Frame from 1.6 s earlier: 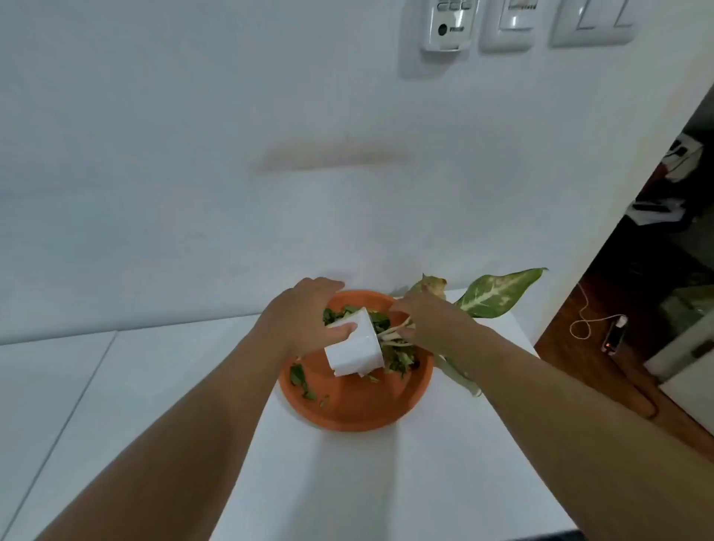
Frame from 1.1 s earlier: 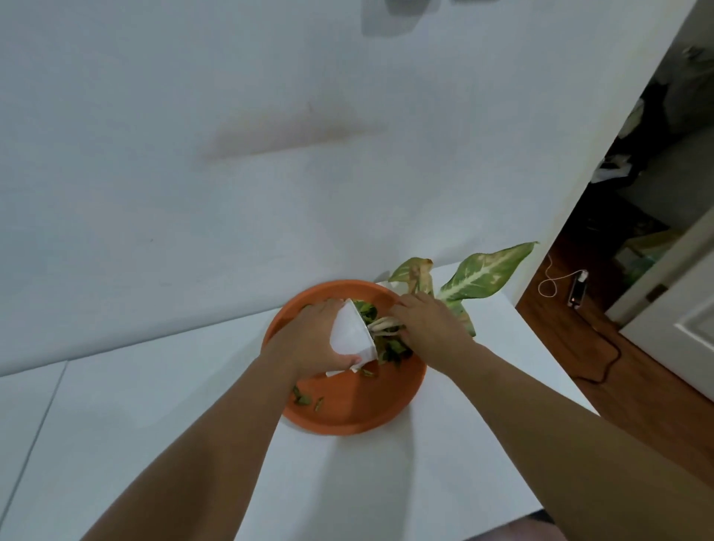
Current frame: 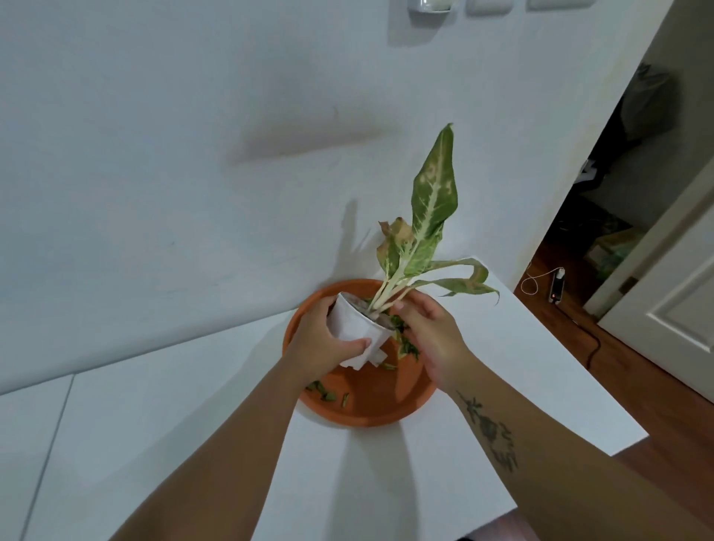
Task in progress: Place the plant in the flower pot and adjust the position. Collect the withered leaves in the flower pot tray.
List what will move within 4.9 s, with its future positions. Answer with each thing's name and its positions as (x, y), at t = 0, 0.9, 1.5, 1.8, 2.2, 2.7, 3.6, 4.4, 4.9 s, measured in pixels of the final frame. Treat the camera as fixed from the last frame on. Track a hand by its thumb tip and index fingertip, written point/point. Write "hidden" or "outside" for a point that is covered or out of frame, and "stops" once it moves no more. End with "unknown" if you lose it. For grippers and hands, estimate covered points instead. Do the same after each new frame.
small bunch of leaf scraps: hidden hidden hidden hidden (341, 371) (352, 391) (350, 387) (348, 372) (382, 371)
bunch of green leaf scraps: hidden hidden hidden hidden (395, 351) (386, 378) (387, 385) (389, 367) (421, 347)
left hand: (373, 341)/(344, 298) (364, 349)/(339, 311) (340, 358)/(323, 317) (337, 363)/(327, 344) (347, 370)/(333, 347) (364, 392)/(360, 372) (362, 403)/(362, 366) (354, 368)/(353, 367) (381, 359)/(376, 352)
right hand: (395, 302)/(398, 289) (380, 318)/(378, 308) (395, 335)/(385, 310) (396, 361)/(382, 344) (390, 359)/(384, 335) (383, 390)/(381, 384) (382, 400)/(372, 369) (382, 360)/(381, 359) (408, 335)/(399, 333)

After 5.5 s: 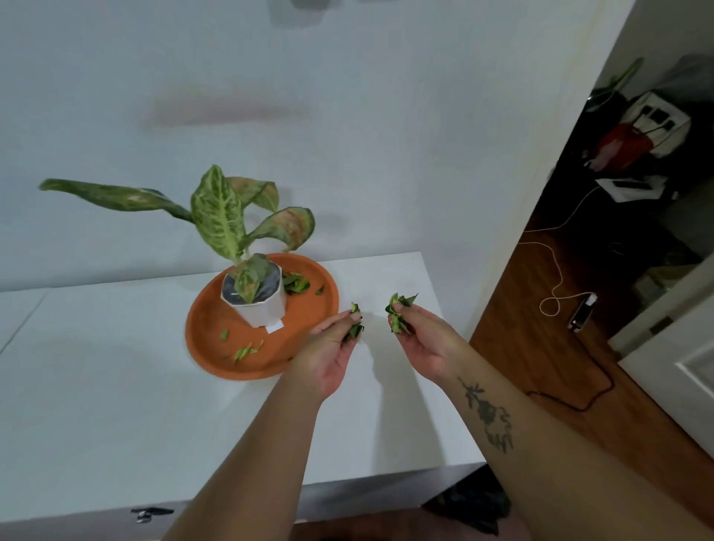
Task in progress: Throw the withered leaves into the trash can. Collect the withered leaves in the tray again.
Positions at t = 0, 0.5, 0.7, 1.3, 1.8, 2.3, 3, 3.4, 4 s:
small bunch of leaf scraps: (354, 322) (438, 316) (467, 319) (518, 345) (486, 429) (464, 448) (468, 459) stops
bunch of green leaf scraps: (399, 313) (484, 316) (514, 322) (561, 345) (515, 426) (479, 457) (472, 463) stops
left hand: (359, 317)/(358, 312) (450, 307)/(450, 305) (483, 309)/(481, 306) (544, 335)/(541, 332) (506, 415)/(505, 414) (476, 437)/(468, 434) (500, 399)/(500, 400) (530, 311)/(528, 312) (387, 297)/(385, 298)
right hand: (392, 307)/(388, 303) (482, 304)/(479, 300) (512, 311)/(510, 306) (566, 335)/(561, 331) (521, 413)/(514, 411) (493, 444)/(489, 441) (527, 401)/(527, 399) (566, 306)/(558, 304) (429, 278)/(427, 275)

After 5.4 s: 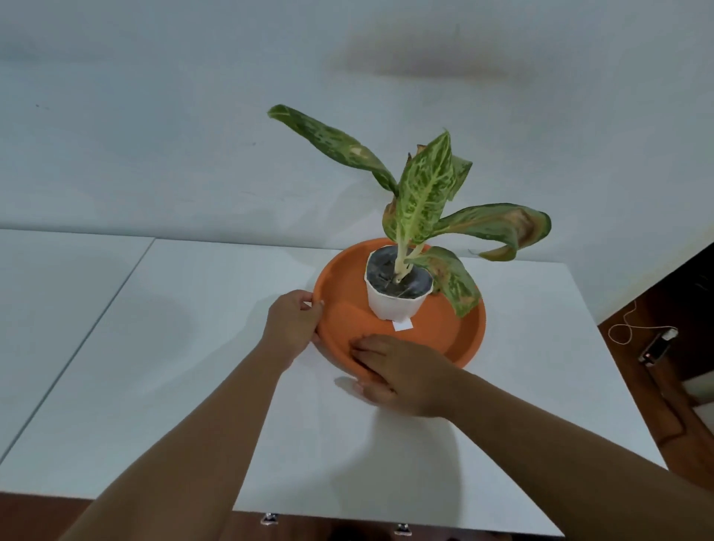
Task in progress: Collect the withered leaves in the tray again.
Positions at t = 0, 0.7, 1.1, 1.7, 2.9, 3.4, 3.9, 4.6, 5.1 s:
leafy plant in white pot: (398, 283) (398, 283) (398, 283) (398, 283) (398, 283) (365, 282) (350, 272) stops
round orange tray: (398, 310) (399, 306) (381, 312) (381, 313) (359, 310) stops
clump of green leaf pieces: (431, 295) (431, 295) (431, 295) (431, 295) (431, 295) (431, 295) (431, 295) (431, 295) (378, 340)
small clump of green leaf pieces: (424, 288) (424, 288) (424, 288) (424, 288) (424, 288) (388, 327) (384, 330) (396, 335) (396, 331)
left hand: (319, 299)/(317, 301) (323, 332)/(330, 342) (297, 302)/(298, 314) (326, 357)/(330, 365) (327, 303)/(298, 282) (384, 300)/(369, 260) (369, 292)/(338, 251) (370, 338)/(354, 312) (386, 350)/(382, 327)
right hand: (353, 380)/(351, 350) (350, 378)/(345, 347) (384, 407)/(370, 369) (347, 395)/(340, 360) (382, 318)/(384, 272) (379, 325)/(382, 286) (376, 339)/(376, 310) (404, 349)/(385, 303) (407, 338)/(394, 325)

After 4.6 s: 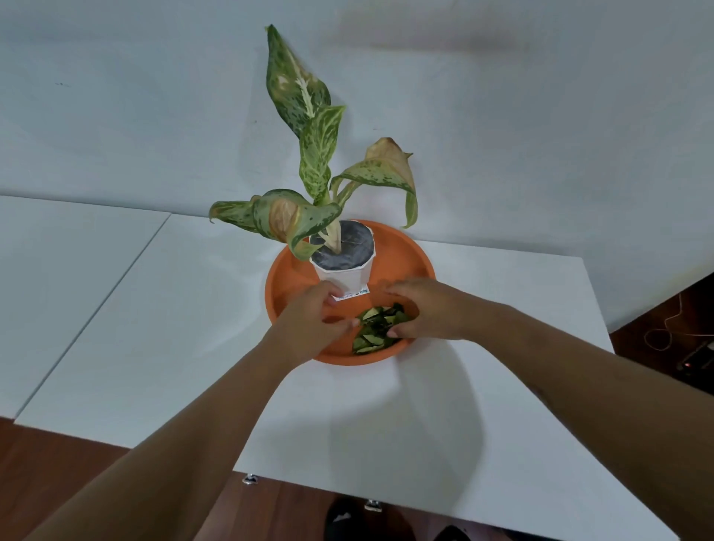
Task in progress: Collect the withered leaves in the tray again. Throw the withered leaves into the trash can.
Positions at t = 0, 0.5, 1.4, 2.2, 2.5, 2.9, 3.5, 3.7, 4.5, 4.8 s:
clump of green leaf pieces: (369, 337) (370, 323) (356, 282) (419, 284) (508, 305) (640, 349) (614, 436) (575, 457) (540, 485) (540, 485)
small clump of green leaf pieces: (389, 320) (390, 317) (385, 288) (464, 289) (581, 312) outside (695, 439) (647, 462) (566, 493) (566, 493)
left hand: (358, 321)/(344, 295) (376, 334)/(374, 311) (353, 298)/(350, 290) (425, 300)/(428, 292) (532, 329)/(538, 320) (704, 383)/(698, 371) (674, 466)/(656, 455) (625, 481)/(609, 473) (562, 488)/(567, 488) (595, 475)/(600, 474)
right hand: (391, 334)/(378, 287) (397, 324)/(386, 310) (385, 295)/(391, 289) (466, 292)/(460, 286) (583, 317)/(578, 310) outside (703, 446)/(705, 441) (653, 467)/(658, 465) (599, 504)/(595, 498) (634, 484)/(633, 483)

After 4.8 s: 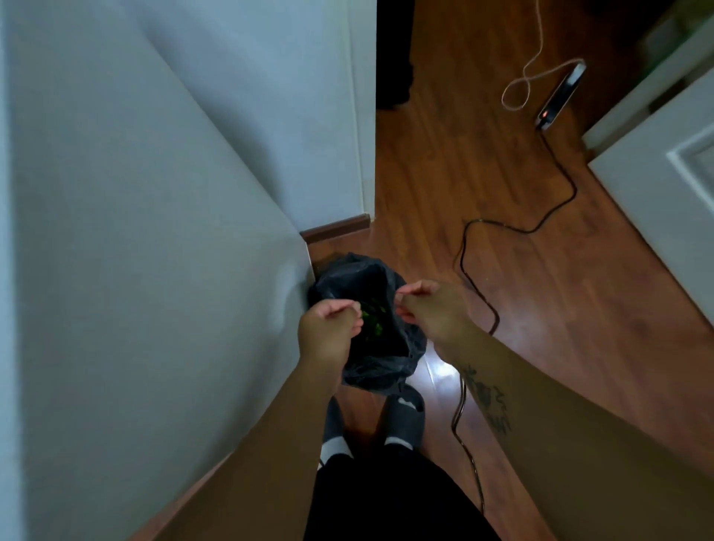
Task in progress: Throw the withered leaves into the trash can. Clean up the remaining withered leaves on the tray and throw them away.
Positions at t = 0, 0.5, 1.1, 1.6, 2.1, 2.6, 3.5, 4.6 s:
left hand: (356, 309)/(358, 307) (269, 80)/(274, 92) outside outside outside outside outside outside
right hand: (400, 300)/(398, 299) (383, 61)/(368, 68) outside outside outside outside outside outside

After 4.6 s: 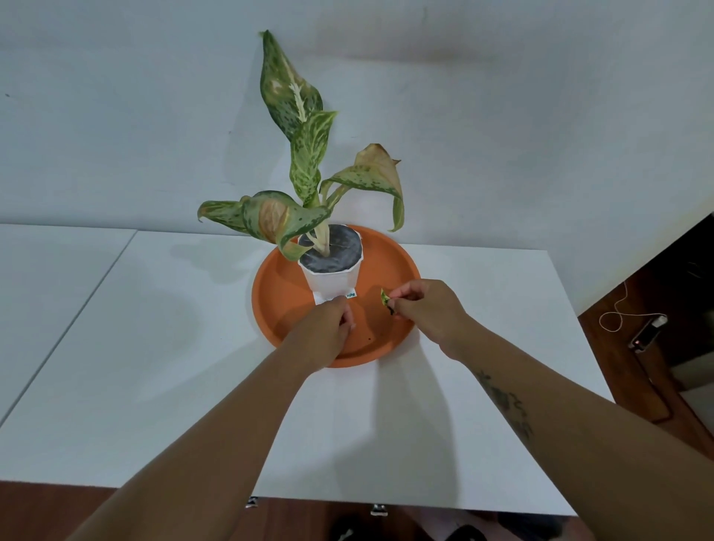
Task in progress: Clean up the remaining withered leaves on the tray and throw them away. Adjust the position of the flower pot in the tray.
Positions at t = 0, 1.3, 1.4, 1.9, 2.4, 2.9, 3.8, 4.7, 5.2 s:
narrow leaf scrap: (386, 301) (379, 304) (380, 304) (396, 300) (568, 336) (658, 422) hidden hidden hidden
left hand: (351, 322)/(351, 327) (345, 323)/(350, 330) (339, 318)/(349, 329) (365, 313)/(367, 315) (549, 354)/(547, 351) (667, 423)/(692, 422) (543, 471)/(547, 474) (613, 346)/(610, 344) (346, 359)/(294, 316)
right hand: (392, 302)/(389, 301) (383, 302)/(380, 302) (383, 301)/(380, 301) (400, 304)/(398, 301) (584, 342)/(582, 342) (677, 427)/(673, 426) (575, 483)/(577, 481) (648, 317)/(641, 324) (418, 316)/(421, 292)

